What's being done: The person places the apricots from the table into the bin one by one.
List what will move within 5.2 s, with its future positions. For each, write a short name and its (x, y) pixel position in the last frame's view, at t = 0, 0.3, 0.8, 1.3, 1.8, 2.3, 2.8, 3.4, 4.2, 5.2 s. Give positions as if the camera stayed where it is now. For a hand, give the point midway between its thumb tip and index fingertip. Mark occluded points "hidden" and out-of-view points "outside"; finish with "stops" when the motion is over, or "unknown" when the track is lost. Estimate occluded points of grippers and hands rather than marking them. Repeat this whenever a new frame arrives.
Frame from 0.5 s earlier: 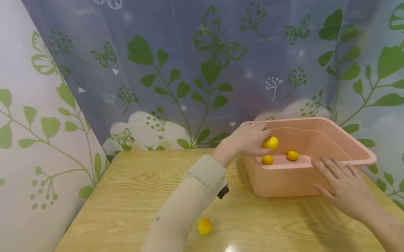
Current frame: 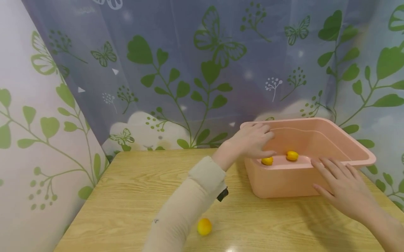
yellow-orange apricot: (266, 156) (263, 163) stops
yellow-orange apricot: (205, 226) (205, 226) (205, 226) (205, 226) (205, 226) (205, 226) (205, 226) (203, 226) (205, 226) (213, 186)
left hand: (268, 145) (257, 148) (232, 156) (216, 167) (208, 181) (203, 198) (207, 213) (205, 222) (206, 222) (213, 185)

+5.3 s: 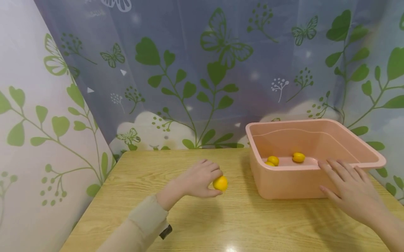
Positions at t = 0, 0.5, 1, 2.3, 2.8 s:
yellow-orange apricot: (220, 183) (228, 169) (236, 161) (268, 147) (280, 145)
left hand: (220, 182) (227, 169) (234, 161) (263, 147) (274, 147)

